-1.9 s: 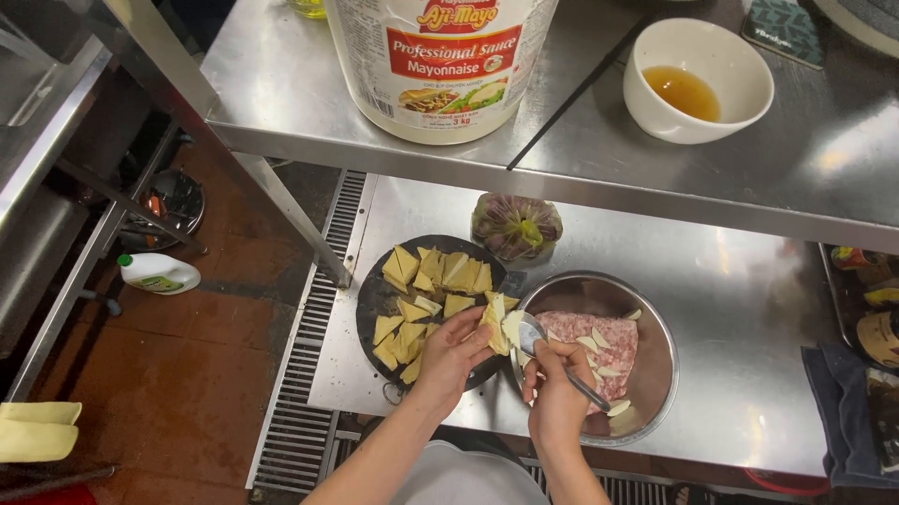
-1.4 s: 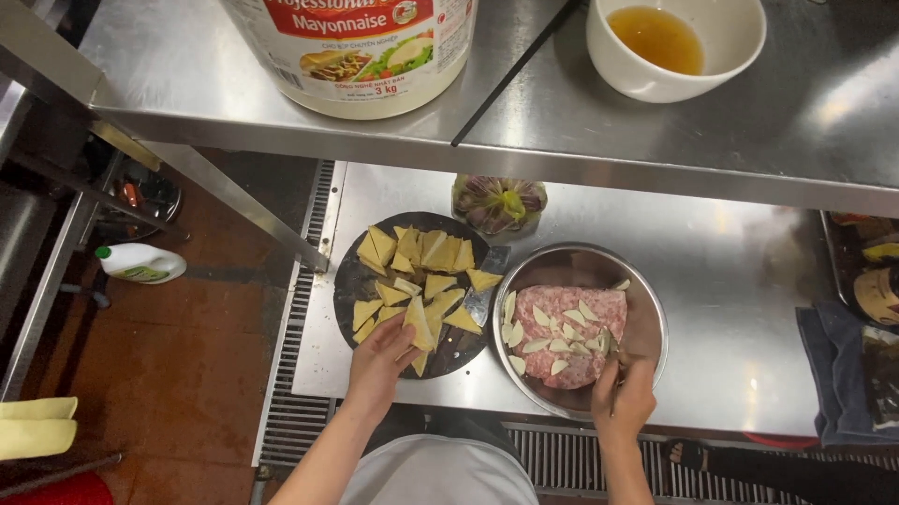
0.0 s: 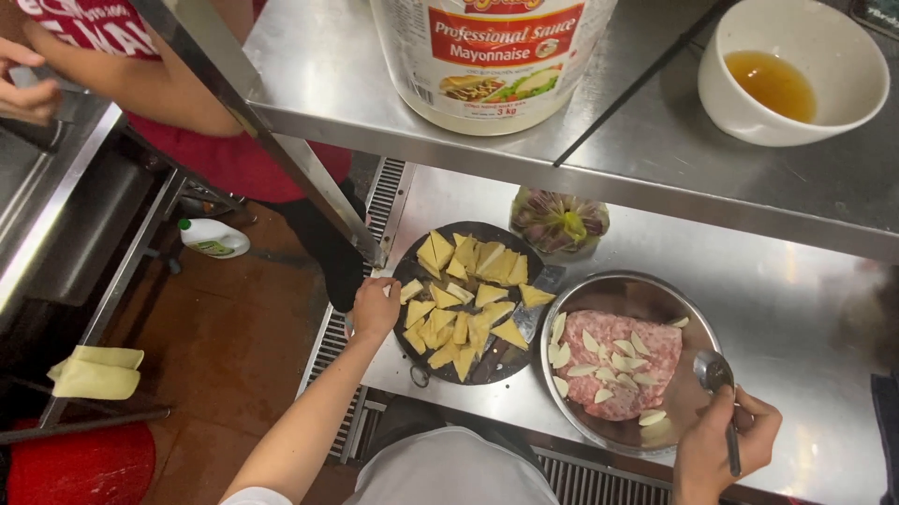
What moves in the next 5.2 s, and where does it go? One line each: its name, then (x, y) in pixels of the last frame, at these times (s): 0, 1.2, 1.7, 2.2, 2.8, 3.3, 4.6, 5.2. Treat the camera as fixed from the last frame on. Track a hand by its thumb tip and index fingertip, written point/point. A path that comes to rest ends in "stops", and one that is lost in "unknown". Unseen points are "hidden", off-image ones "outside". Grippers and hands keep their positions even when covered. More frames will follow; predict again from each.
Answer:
metal spoon: (722, 396) (624, 373) (525, 341) (521, 343) (523, 342) (528, 343) (531, 353) (528, 365)
fried tofu triangle: hidden (432, 259) (491, 312) (492, 309) (493, 309) (480, 328) (491, 326) (494, 323)
left hand: (396, 283)/(396, 281) (438, 271)/(425, 258) (476, 308)/(486, 290) (478, 306)/(489, 291) (485, 306)/(499, 281) (488, 310)/(499, 325) (480, 321)/(501, 305) (481, 318)/(494, 300)
right hand: (729, 391)/(735, 395) (623, 360)/(625, 366) (517, 310)/(515, 313) (513, 326)/(509, 328) (512, 327)/(511, 335) (502, 332)/(498, 332) (525, 329)/(530, 343) (516, 341)/(521, 354)

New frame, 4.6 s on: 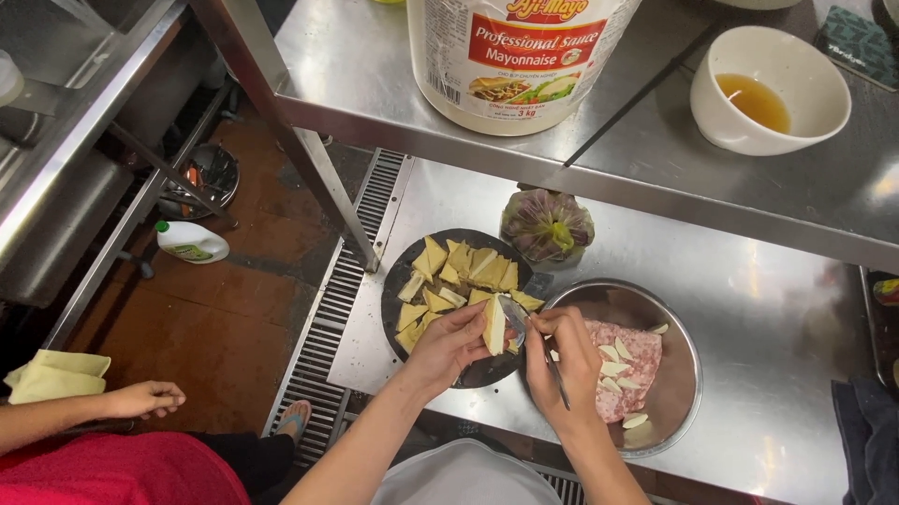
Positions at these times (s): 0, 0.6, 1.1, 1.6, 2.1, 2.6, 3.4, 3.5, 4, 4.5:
metal spoon: (539, 346) (536, 358) (540, 350) (550, 354) (561, 367) (645, 385) (680, 416) (686, 405) (669, 402) (641, 368)
fried tofu triangle: (494, 324) (496, 322) (498, 319) (505, 322) (494, 331) (430, 323) hidden hidden hidden hidden
white tofu sliver: hidden hidden hidden hidden (527, 335) (545, 332) hidden hidden hidden hidden
left hand: (486, 318)/(504, 304) (485, 317)/(496, 300) (491, 330)/(493, 298) (497, 333)/(495, 309) (495, 338)/(490, 330) (428, 325)/(422, 318) (422, 262)/(408, 246) (419, 263)/(416, 264) (436, 279)/(418, 266) (437, 282)/(428, 262)
right hand: (533, 324)/(538, 337) (524, 335)/(529, 348) (527, 329)/(530, 339) (530, 338)/(537, 340) (546, 354)/(553, 356) (650, 389)/(650, 389) (683, 406)/(685, 417) (690, 401)/(698, 413) (684, 370)/(692, 381) (636, 355)/(642, 363)

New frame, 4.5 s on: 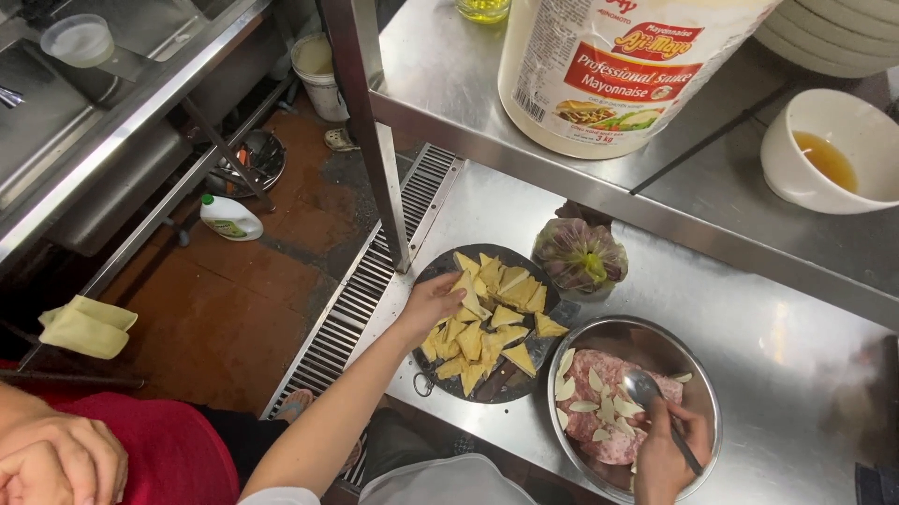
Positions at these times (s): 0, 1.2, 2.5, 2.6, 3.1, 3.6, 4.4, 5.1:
metal spoon: (660, 412) (532, 362) (576, 365) (591, 358) (551, 376) (542, 378) (542, 385) (554, 384)
fried tofu triangle: (465, 290) (491, 329) (489, 358) (493, 351) (500, 351) (500, 353) (505, 344) (512, 339)
left hand: (467, 293)/(461, 272) (479, 323)/(483, 301) (488, 340)/(505, 347) (484, 340)/(502, 335) (494, 348)/(513, 337) (497, 348)/(514, 337) (502, 341)/(517, 322) (509, 340)/(510, 320)
right hand: (657, 399)/(663, 408) (521, 333)/(517, 339) (538, 350)/(542, 344) (576, 337)/(581, 335) (552, 353)/(553, 357) (539, 354)/(538, 361) (536, 359)/(533, 370) (541, 359)/(541, 363)

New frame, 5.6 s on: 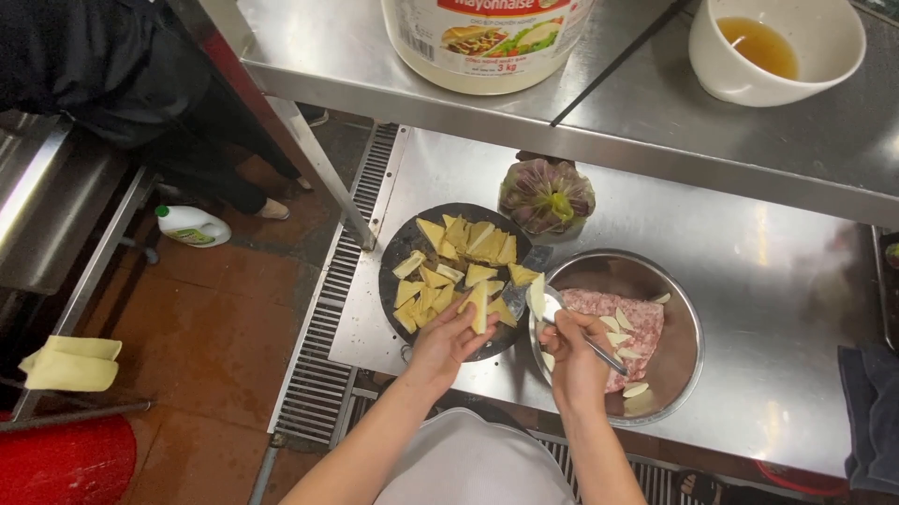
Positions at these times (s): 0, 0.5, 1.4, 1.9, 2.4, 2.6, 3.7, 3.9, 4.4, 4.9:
metal spoon: (579, 334) (661, 365) (603, 342) (471, 309) (384, 334) (348, 337) (293, 323) (307, 335) (305, 337) (285, 350)
fried tofu triangle: (476, 306) (423, 279) hidden hidden hidden hidden hidden hidden hidden hidden
fried tofu triangle: (409, 264) (409, 264) (430, 225) (429, 285) (373, 292) (340, 296) (296, 301) (309, 302) (307, 311) (308, 311)
left hand: (475, 306)/(474, 292) (429, 277)/(423, 272) (437, 229)/(428, 221) (415, 279)/(431, 260) (359, 287)/(383, 257) (323, 289)/(358, 259) (291, 290)/(324, 288) (299, 294)/(328, 274) (298, 301)/(329, 278) (297, 306)/(327, 281)
right hand: (561, 314)/(567, 315) (667, 369)/(674, 367) (604, 329)/(605, 336) (463, 291)/(461, 293) (377, 314)/(378, 325) (343, 320)/(343, 331) (287, 303)/(281, 303) (305, 311)/(306, 309) (302, 311)/(303, 314) (285, 326)/(285, 340)

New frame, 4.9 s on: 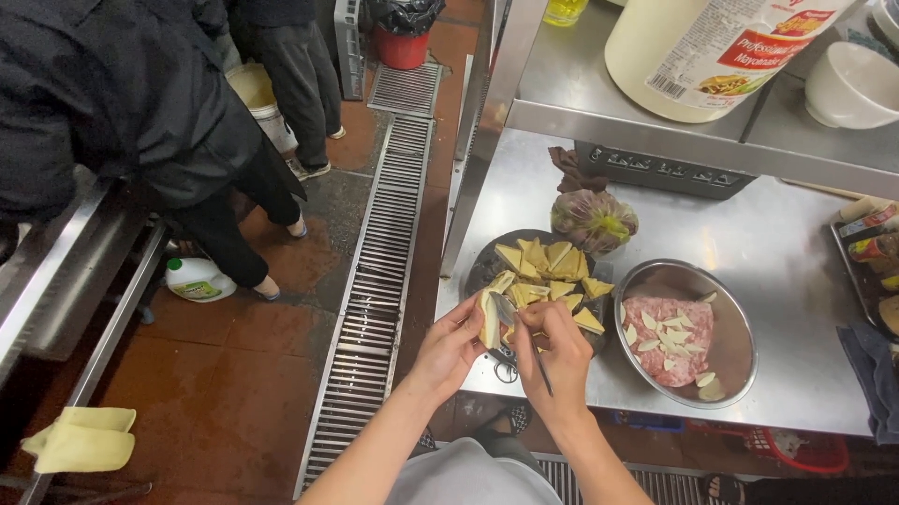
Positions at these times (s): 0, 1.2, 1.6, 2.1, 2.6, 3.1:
metal spoon: (525, 341) (545, 345) (567, 335) (582, 349) (680, 361) (835, 344)
fried tofu triangle: (490, 317) (506, 307) (518, 301) (537, 318) (612, 329) (573, 361)
white tofu sliver: hidden hidden hidden hidden (625, 324) (662, 313)
left hand: (481, 313)/(491, 292) (493, 293)/(507, 275) (520, 313)/(516, 277) (535, 321)/(535, 300) (616, 331)/(598, 312) (577, 365)/(553, 352)
right hand: (520, 320)/(524, 332) (530, 319)/(536, 331) (551, 312)/(553, 323) (561, 332)/(566, 338) (655, 340)/(660, 344) (839, 340)/(845, 340)

